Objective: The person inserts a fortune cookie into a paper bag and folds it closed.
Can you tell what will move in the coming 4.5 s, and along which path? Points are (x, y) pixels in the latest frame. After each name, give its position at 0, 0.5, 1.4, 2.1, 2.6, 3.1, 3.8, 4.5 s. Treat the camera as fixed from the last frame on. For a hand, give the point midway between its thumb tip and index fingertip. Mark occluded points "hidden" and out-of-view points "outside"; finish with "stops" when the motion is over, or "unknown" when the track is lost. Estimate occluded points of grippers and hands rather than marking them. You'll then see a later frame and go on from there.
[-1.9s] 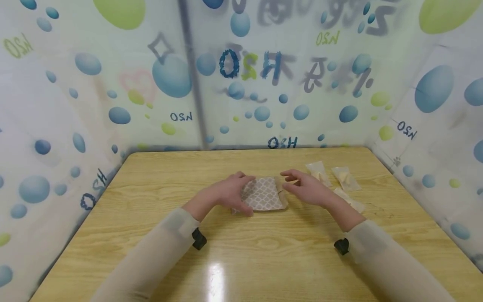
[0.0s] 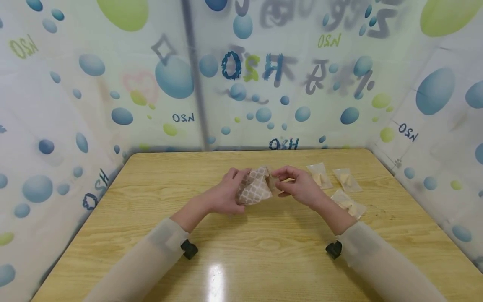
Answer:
right hand: (270, 180) (265, 180) (264, 171) (270, 173) (261, 187) (261, 177) (277, 179) (341, 197)

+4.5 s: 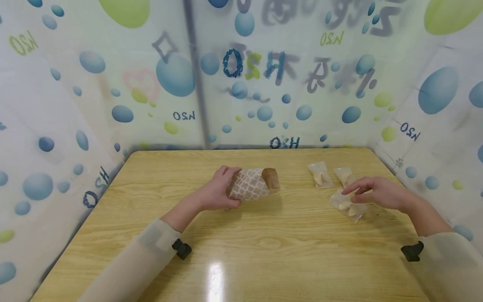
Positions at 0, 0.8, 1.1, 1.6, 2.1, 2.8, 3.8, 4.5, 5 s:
wrapped fortune cookie: (348, 206) (330, 197) (314, 185) (289, 186) (281, 182) (276, 183) (273, 182) (276, 181) hidden
right hand: (343, 196) (326, 195) (311, 184) (288, 181) (278, 177) (276, 179) (280, 178) (272, 184) (269, 186)

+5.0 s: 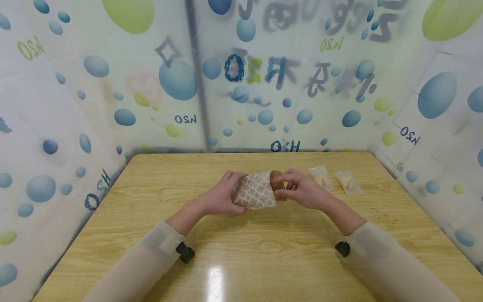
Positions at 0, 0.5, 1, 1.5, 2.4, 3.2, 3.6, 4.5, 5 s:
wrapped fortune cookie: (348, 183) (348, 183) (348, 183) (348, 183) (348, 186) (324, 178) (301, 180) (278, 183) (274, 183)
right hand: (270, 189) (283, 186) (326, 175) (347, 175) (343, 182) (323, 173) (301, 176) (276, 177) (273, 176)

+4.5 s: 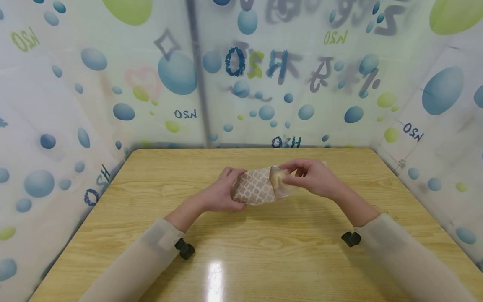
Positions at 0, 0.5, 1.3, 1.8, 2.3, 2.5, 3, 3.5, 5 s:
wrapped fortune cookie: (322, 175) (322, 175) (322, 175) (322, 175) (322, 175) (322, 175) (322, 175) (322, 175) (307, 174)
right hand: (278, 174) (274, 173) (279, 176) (275, 178) (274, 182) (272, 182) (270, 183) (298, 168) (302, 167)

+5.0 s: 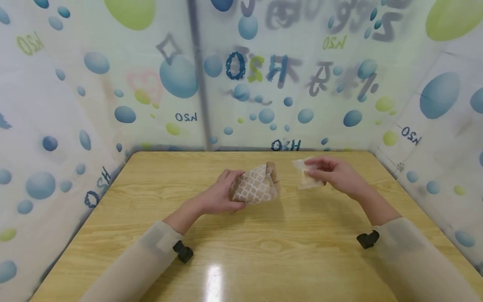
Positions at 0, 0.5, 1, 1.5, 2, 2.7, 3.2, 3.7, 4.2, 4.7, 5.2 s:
wrapped fortune cookie: (308, 174) (289, 189) (282, 185) (280, 184) (278, 184) (279, 184) (276, 184) (276, 183) (275, 182) (275, 182) hidden
right hand: (302, 169) (282, 181) (276, 178) (275, 176) (272, 177) (271, 178) (278, 174) (275, 179) (273, 174) (272, 176) (271, 181)

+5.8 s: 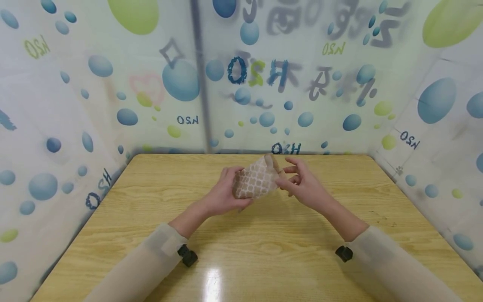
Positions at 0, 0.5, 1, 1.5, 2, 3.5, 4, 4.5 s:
patterned brown paper bag: (257, 179) (265, 181) (267, 189) (263, 191) stops
left hand: (244, 185) (252, 181) (251, 183) (252, 182) (250, 187) (252, 177) stops
right hand: (276, 168) (274, 168) (272, 175) (272, 180) (268, 187) (269, 184) (267, 185) (265, 186)

